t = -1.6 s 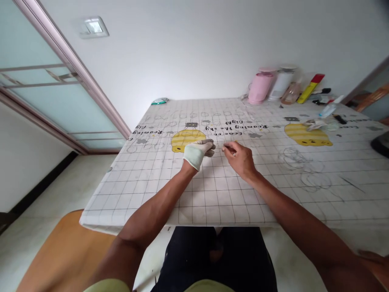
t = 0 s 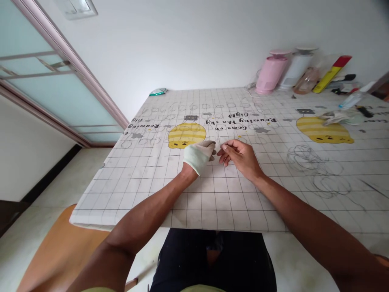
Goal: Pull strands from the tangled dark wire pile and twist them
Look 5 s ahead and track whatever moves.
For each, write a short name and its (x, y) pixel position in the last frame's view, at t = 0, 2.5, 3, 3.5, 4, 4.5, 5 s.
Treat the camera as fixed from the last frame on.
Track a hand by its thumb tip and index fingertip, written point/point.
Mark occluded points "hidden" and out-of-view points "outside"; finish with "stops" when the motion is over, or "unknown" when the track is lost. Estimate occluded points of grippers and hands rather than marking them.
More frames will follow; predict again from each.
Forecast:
left hand: (214, 145)/(218, 145) (211, 157)/(211, 164) unknown
right hand: (222, 145)/(222, 149) (231, 150)/(224, 153) (226, 156)/(226, 158) (226, 156)/(230, 161) (234, 152)/(225, 151) (217, 155)/(218, 159) (225, 148)/(219, 144)

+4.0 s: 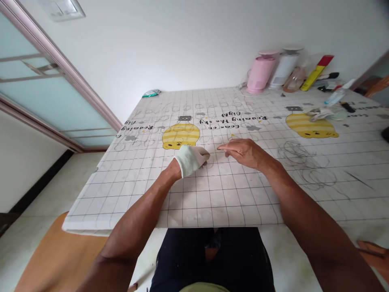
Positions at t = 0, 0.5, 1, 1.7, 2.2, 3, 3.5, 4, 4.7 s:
short dark wire piece: (214, 152) (207, 153) (211, 144) (209, 145) (207, 147) (227, 135) (215, 145) (217, 143) (266, 133)
left hand: (207, 156)/(208, 162) (204, 146)/(205, 156) (207, 148)/(210, 147) (200, 137)/(203, 134) (199, 138)/(199, 135) (210, 146)/(213, 150) (202, 133)/(204, 142) (202, 131)/(204, 145) (206, 141)/(207, 151)
right hand: (226, 150)/(217, 150) (210, 154)/(210, 158) (217, 147)/(211, 143) (219, 152)/(210, 147) (216, 150)/(208, 149) (229, 137)/(228, 138) (219, 148)/(216, 148) (221, 146)/(218, 146) (265, 133)/(265, 133)

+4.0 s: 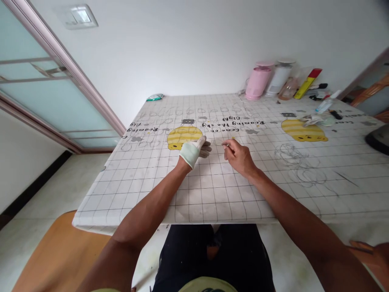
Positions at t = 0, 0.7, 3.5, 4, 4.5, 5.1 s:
short dark wire piece: (221, 144) (268, 135) hidden hidden hidden hidden
long dark wire strand: (288, 154) (288, 154) (337, 167) (363, 157) (353, 148) (318, 118)
left hand: (208, 133)/(209, 146) (211, 142)/(212, 151) unknown
right hand: (225, 147)/(222, 147) (263, 136)/(264, 137) (333, 166)/(338, 168) (354, 151)/(349, 150) (346, 153)/(340, 154) (297, 113)/(300, 118)

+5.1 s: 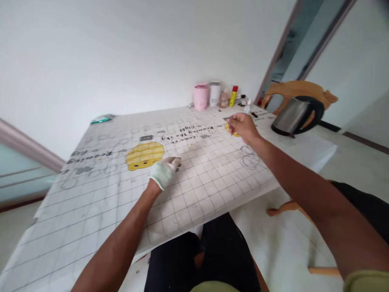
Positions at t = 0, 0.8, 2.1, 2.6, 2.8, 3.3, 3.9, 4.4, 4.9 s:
long dark wire strand: (227, 122) (168, 151) (169, 155) (172, 152) (175, 150) (174, 155) (177, 152) (181, 157) (180, 156)
left hand: (179, 159)/(182, 163) (164, 151)/(168, 152) (166, 152)/(169, 156) (166, 152)/(167, 149) (175, 157)/(174, 151) (179, 158)/(181, 163) (169, 155)/(174, 159) (178, 165)/(183, 166) (178, 159)/(181, 160)
right hand: (226, 119)/(229, 122) (173, 143)/(175, 145) (169, 152)/(171, 157) (174, 147)/(178, 153) (175, 146)/(180, 152) (171, 150)/(176, 156) (180, 139)/(181, 144) (179, 145)/(185, 153) (178, 147)/(187, 156)

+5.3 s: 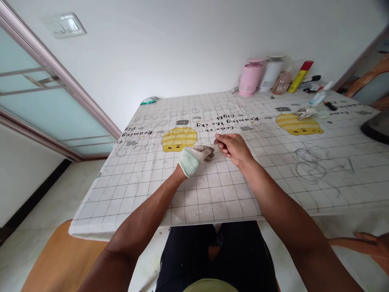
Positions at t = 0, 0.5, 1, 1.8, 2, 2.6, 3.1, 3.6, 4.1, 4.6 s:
long dark wire strand: (214, 146) (216, 144) (218, 144) (207, 137) (206, 140) (211, 146) (213, 146) (205, 141) (207, 142) (205, 146)
left hand: (211, 150)/(214, 151) (212, 152)/(214, 154) (213, 153)/(215, 155) (201, 141)/(202, 144) (202, 141)/(204, 141) (208, 147)/(211, 148) (209, 148)/(212, 149) (201, 140)/(204, 141) (204, 145)/(206, 145) (206, 151)/(209, 151)
right hand: (214, 134)/(216, 144) (221, 130)/(222, 138) (227, 124)/(227, 135) (208, 138)/(208, 146) (209, 140)/(208, 148) (214, 137)/(212, 135) (219, 130)/(215, 134) (209, 138)/(208, 142) (210, 140)/(206, 141) (209, 146)/(203, 150)

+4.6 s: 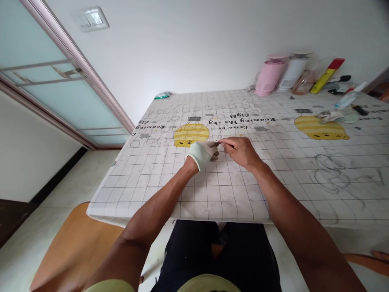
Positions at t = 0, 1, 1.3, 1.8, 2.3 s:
left hand: (219, 148)/(222, 148) (211, 144)/(212, 151) (215, 149)/(218, 144) (214, 149)/(218, 148) (213, 147)/(214, 152)

